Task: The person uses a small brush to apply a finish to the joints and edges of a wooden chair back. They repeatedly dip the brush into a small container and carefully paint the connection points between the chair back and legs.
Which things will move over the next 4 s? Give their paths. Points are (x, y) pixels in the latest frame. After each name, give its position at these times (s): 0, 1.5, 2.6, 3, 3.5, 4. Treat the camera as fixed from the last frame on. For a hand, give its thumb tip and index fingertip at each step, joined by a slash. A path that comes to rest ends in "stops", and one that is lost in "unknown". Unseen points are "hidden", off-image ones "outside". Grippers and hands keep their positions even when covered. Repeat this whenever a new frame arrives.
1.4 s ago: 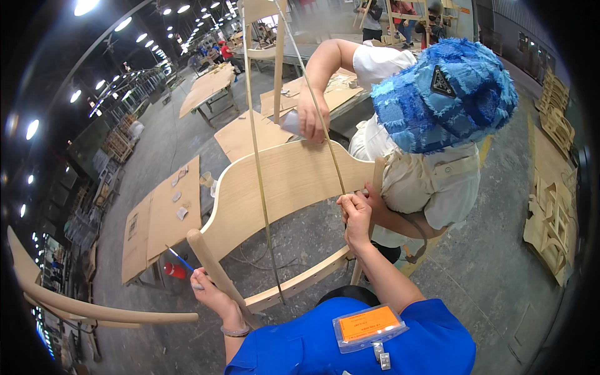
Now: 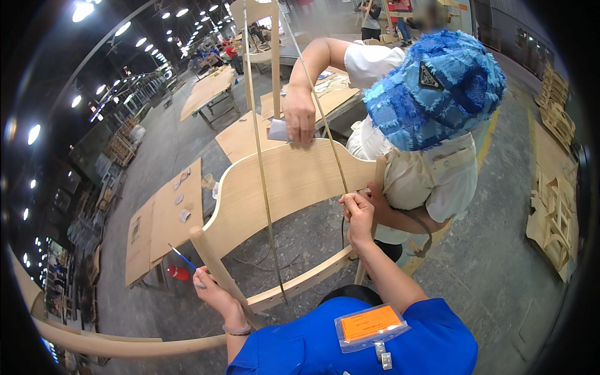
wooden chair back frame: (289, 183) (287, 192) outside hidden hidden hidden
blue paintbrush: (187, 262) (200, 267) outside hidden hidden hidden
metal wire hanger: (334, 150) (327, 165) (263, 350) hidden hidden hidden
left hand: (197, 270)/(208, 270) (208, 273)/(217, 272) outside unknown
right hand: (344, 195)/(339, 201) (338, 203)/(333, 209) (330, 328)/(344, 329) outside unknown

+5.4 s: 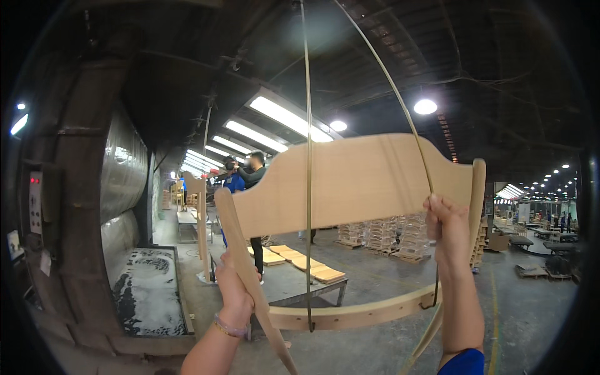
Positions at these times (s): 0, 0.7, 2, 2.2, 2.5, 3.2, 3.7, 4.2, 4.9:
wooden chair back frame: (354, 184) (321, 141) (343, 159) (324, 164) hidden hidden hidden hidden hidden
blue paintbrush: (224, 239) hidden (221, 226) (230, 243) (263, 295) hidden hidden hidden hidden
metal wire hanger: (415, 136) (384, 86) (352, 111) (332, 120) (300, 159) hidden hidden hidden hidden
left hand: (229, 248)/(237, 254) (245, 196)/(250, 199) (225, 227)/(234, 228) (200, 243)/(209, 244) (162, 250)/(167, 248) unknown
right hand: (431, 197)/(425, 207) (407, 124)/(405, 132) (371, 152)/(367, 161) (344, 161)/(342, 167) (304, 180)/(314, 167) unknown

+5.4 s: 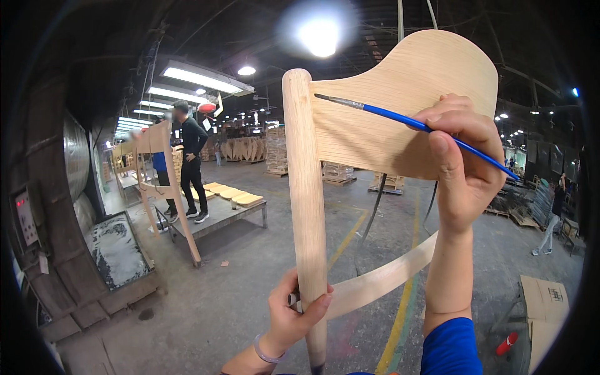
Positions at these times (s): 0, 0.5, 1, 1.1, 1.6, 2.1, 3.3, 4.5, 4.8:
wooden chair back frame: (398, 112) (379, 110) (368, 111) (367, 111) (351, 111) (339, 109) (306, 108) (283, 112) (281, 113)
blue paintbrush: (417, 125) (384, 121) (370, 120) (370, 120) (351, 121) (338, 119) (301, 118) (278, 121) (274, 122)
small whitish container: (293, 300) (285, 294) (280, 294) (280, 294) (271, 294) (264, 293) (243, 292) (234, 287) (234, 287)
left hand: (328, 295)/(315, 266) (317, 292)/(307, 261) (313, 292)/(303, 261) (312, 293)/(303, 261) (303, 292)/(294, 261) (293, 292)/(287, 262) (271, 290)/(267, 262) (259, 284)/(256, 258) (258, 284)/(255, 259)
right hand: (426, 136)/(431, 124) (389, 128)/(397, 120) (376, 127)/(381, 120) (375, 127)/(380, 120) (357, 128)/(362, 121) (343, 128)/(347, 121) (307, 123)/(307, 116) (282, 124)/(283, 118) (279, 126)/(280, 120)

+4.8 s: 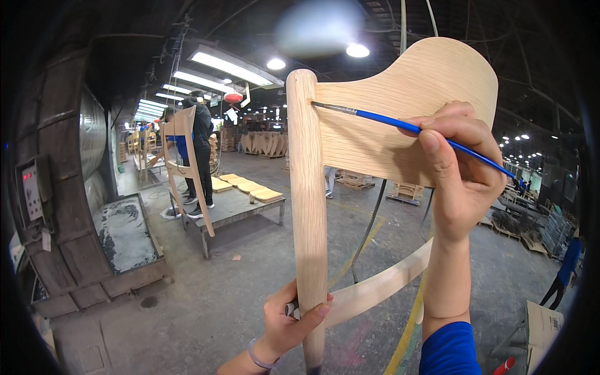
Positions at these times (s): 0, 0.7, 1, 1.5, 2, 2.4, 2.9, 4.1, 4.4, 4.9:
wooden chair back frame: (403, 116) (388, 114) (382, 112) (372, 113) (347, 117) (358, 112) (344, 113) (316, 110) stops
blue paintbrush: (412, 128) (395, 126) (386, 126) (367, 123) (490, 173) (483, 208) (489, 181) (459, 151) (455, 148) (453, 144)
small whitish container: (292, 307) (284, 303) (280, 301) (273, 294) (320, 290) (358, 283) (382, 268) (353, 273) (357, 269) (359, 268)
left hand: (324, 306)/(316, 275) (316, 301)/(307, 270) (312, 298)/(303, 268) (301, 291)/(294, 262) (252, 238)/(241, 223) (356, 257)/(368, 238) (380, 266)/(389, 246) (353, 267)/(365, 249) (357, 263)/(366, 245) (360, 262)/(368, 243)
right hand: (416, 134)/(422, 128) (396, 130)/(401, 124) (388, 131)/(393, 127) (382, 129)/(385, 123) (495, 211)/(495, 188) (488, 229)/(489, 213) (496, 188)/(491, 174) (462, 147)/(455, 144) (456, 144)/(451, 142) (455, 141)/(450, 139)

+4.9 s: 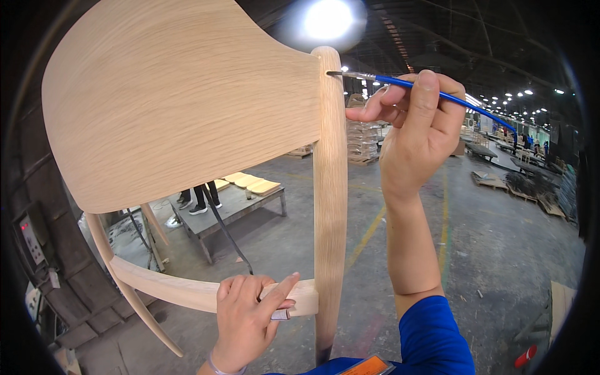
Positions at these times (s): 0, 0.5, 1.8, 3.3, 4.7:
wooden chair back frame: (180, 103) (175, 105) (168, 103) stops
blue paintbrush: (422, 88) (416, 87) (417, 79) (410, 74) (406, 69)
right hand: (424, 78)/(413, 78) (421, 76)/(410, 73) (418, 67)/(406, 67) (408, 62)/(399, 57) (400, 55)/(393, 52)

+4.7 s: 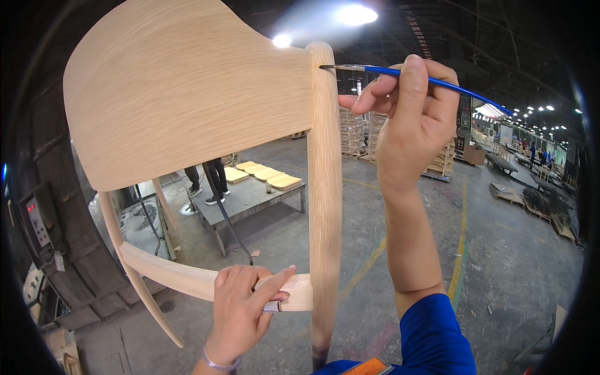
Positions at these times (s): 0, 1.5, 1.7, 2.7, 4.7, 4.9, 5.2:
wooden chair back frame: (187, 96) (181, 109) (187, 110) (193, 104) (161, 129) (162, 123) (165, 121)
blue paintbrush: (415, 76) (321, 223) (322, 225) hidden hidden hidden hidden
small whitish container: (271, 307) (223, 230) (229, 219) (242, 218) (219, 225) (218, 216) (219, 212)
left hand: (280, 296)/(290, 270) (231, 215)/(222, 212) (236, 205)/(225, 204) (242, 202)/(231, 204) (220, 215)/(215, 209) (219, 207)/(214, 202) (222, 201)/(214, 200)
right hand: (410, 62)/(404, 59) (312, 228)/(306, 227) (320, 230)/(315, 229) unknown

